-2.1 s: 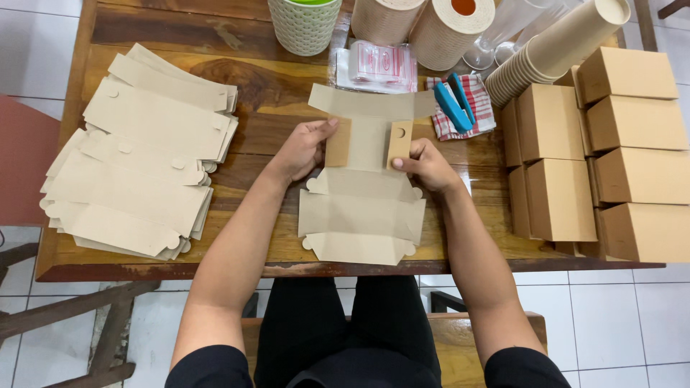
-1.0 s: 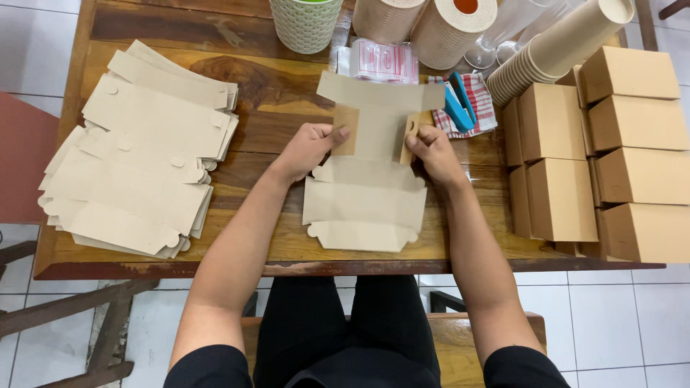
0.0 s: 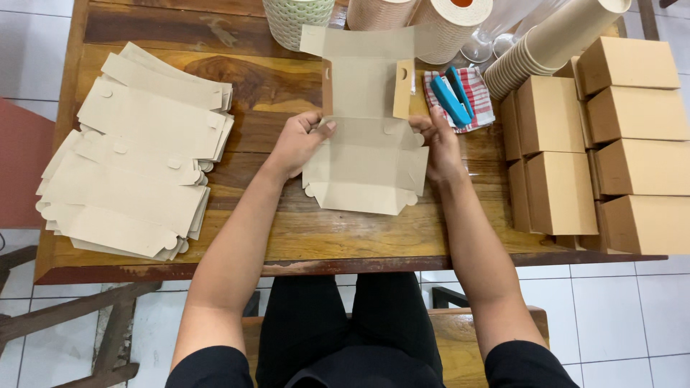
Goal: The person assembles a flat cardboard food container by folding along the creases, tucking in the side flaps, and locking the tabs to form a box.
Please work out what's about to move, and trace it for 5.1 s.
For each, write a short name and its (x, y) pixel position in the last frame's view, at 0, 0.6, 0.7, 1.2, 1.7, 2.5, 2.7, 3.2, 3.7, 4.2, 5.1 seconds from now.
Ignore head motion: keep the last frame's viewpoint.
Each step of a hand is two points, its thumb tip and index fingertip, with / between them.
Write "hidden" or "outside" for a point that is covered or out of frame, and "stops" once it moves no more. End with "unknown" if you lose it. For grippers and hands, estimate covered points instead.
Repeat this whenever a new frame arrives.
brown cardboard food box blank: (364, 124) (369, 138) (369, 135) (372, 123) (365, 134) (371, 119) (371, 123) (371, 126) (367, 129) (366, 124) (367, 92)
left hand: (338, 121)/(338, 122) (342, 134)/(344, 127) (342, 133)/(347, 128) (334, 138)/(343, 131) (339, 141)/(335, 147) (341, 130)/(335, 126) (344, 134)/(338, 132) (343, 135)/(338, 137) (344, 131)/(345, 126) (342, 128)/(341, 118) (332, 83)/(329, 64)
right hand: (428, 109)/(403, 119) (392, 163)/(400, 159) (391, 158)/(403, 158) (393, 141)/(408, 147) (392, 143)/(402, 143) (392, 135)/(403, 145) (395, 135)/(406, 147) (399, 131)/(406, 142) (398, 129)/(402, 139) (397, 130)/(401, 137) (406, 122)/(409, 136)

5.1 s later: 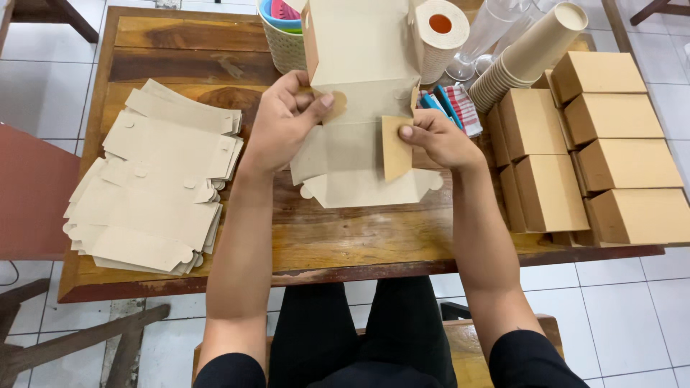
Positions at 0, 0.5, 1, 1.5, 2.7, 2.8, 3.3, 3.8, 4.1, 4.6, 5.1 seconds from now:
brown cardboard food box blank: (362, 105) (388, 79) (379, 76) (388, 78) (381, 112) (385, 117) (394, 109) (396, 111) (401, 113) (403, 122) (408, 73)
left hand: (332, 96)/(329, 81) (331, 93)/(334, 36) (325, 97)/(338, 40) (335, 103)/(347, 53) (364, 117)/(370, 148) (361, 126)/(363, 163) (358, 129)/(344, 173) (360, 138)/(334, 180) (369, 157)/(330, 187) (370, 141)/(326, 177) (313, 126)/(390, 109)
right hand: (399, 129)/(403, 142) (426, 95)/(455, 126) (425, 112)/(456, 140) (431, 130)/(454, 145) (427, 110)/(433, 147) (426, 109)/(437, 145) (433, 111)/(448, 147) (433, 135)/(466, 157) (439, 147)/(465, 163) (447, 161)/(458, 173) (473, 98)/(447, 139)

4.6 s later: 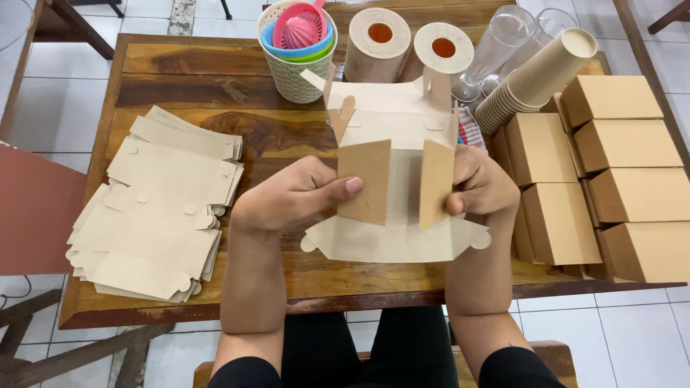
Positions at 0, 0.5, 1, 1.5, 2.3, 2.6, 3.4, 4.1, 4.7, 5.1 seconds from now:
brown cardboard food box blank: (396, 160) (403, 106) (362, 152) (393, 191) (378, 191) (389, 183) (405, 208) (413, 229) (331, 151) (366, 136)
left hand: (360, 180)/(315, 216) (298, 169)/(380, 148) (333, 178)/(337, 132) (355, 194)/(368, 165) (332, 140)/(312, 106) (331, 179)/(343, 109) (363, 181)/(367, 204) (359, 195)/(398, 185) (204, 142)/(243, 90) (375, 172)/(263, 89)
right hand: (442, 199)/(455, 209) (470, 133)/(444, 171) (561, 267)/(549, 244) (415, 214)/(465, 120) (474, 202)/(452, 162) (455, 170)/(463, 200) (473, 192)/(454, 202) (511, 221)/(468, 225) (408, 207)/(482, 101) (431, 155)/(476, 100)

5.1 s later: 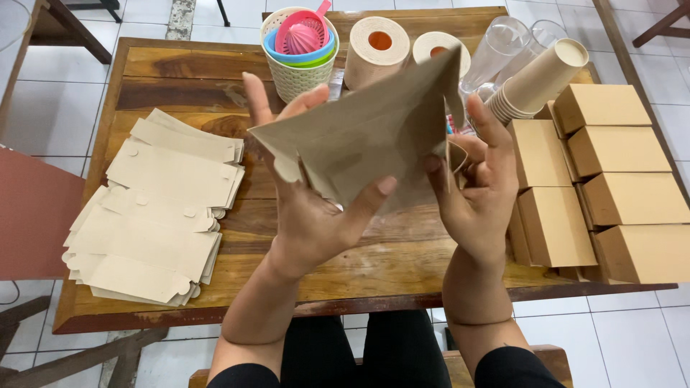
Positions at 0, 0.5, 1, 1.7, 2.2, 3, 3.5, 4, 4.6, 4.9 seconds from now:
brown cardboard food box blank: (372, 140) (406, 148) (399, 168) (394, 189) (419, 182) (394, 116) (395, 112) (396, 111) (401, 111) (395, 122)
left hand: (383, 175)/(274, 93) (298, 145)/(301, 124) (327, 166)/(327, 151) (364, 186)/(373, 173) (378, 181)/(319, 99) (311, 141)/(316, 128) (340, 130)/(321, 76) (335, 131)/(332, 80) (335, 136)/(330, 124) (329, 126)/(326, 114)
right hand: (434, 159)/(477, 106) (481, 157)/(472, 162) (466, 158)/(468, 150) (421, 174)/(441, 141) (466, 172)/(500, 157) (459, 139)/(578, 81) (459, 122)/(508, 62) (452, 140)/(531, 61) (465, 137)/(483, 99) (455, 143)/(464, 138)

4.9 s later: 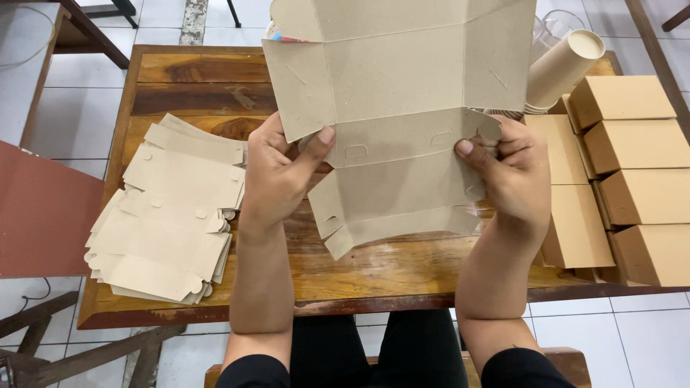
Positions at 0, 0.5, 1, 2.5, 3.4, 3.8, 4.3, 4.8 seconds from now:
brown cardboard food box blank: (399, 124) (405, 141) (372, 186) (350, 209) (341, 232) (341, 235) (338, 219) (343, 223)
left hand: (331, 130)/(328, 119) (352, 155)/(344, 108) (324, 170)/(310, 83) (333, 152)/(347, 146) (354, 181)/(353, 157) (367, 191)/(359, 165) (361, 187)/(337, 166) (367, 194)/(350, 186)
right hand: (462, 144)/(471, 138) (475, 122)/(494, 104) (420, 161)/(416, 125) (368, 180)/(362, 153) (388, 188)/(384, 179) (373, 185)/(384, 182) (369, 188)/(373, 173) (371, 191)/(375, 191)

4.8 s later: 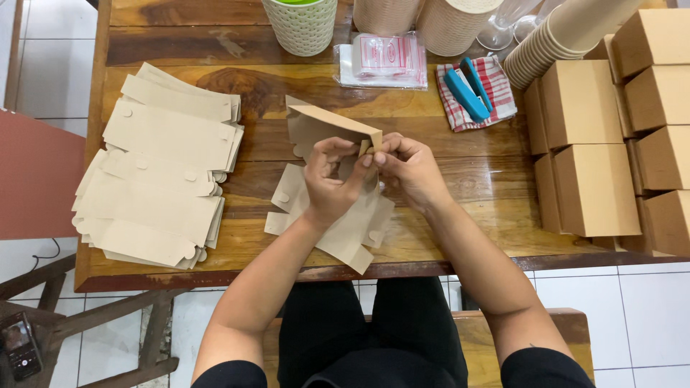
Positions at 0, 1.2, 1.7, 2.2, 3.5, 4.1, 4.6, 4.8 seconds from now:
left hand: (368, 157)/(348, 148) (363, 148)/(359, 141) (365, 152)/(360, 144) (365, 149)/(363, 139) (339, 141)/(338, 135) (337, 140)/(331, 128) (354, 156)/(349, 147) (366, 164)/(359, 151)
right hand: (373, 154)/(378, 153) (376, 148)/(382, 152) (381, 141)/(382, 144) (380, 143)/(384, 144) (393, 141)/(383, 127) (356, 185)/(363, 169) (381, 157)/(390, 159) (376, 161)/(389, 158)

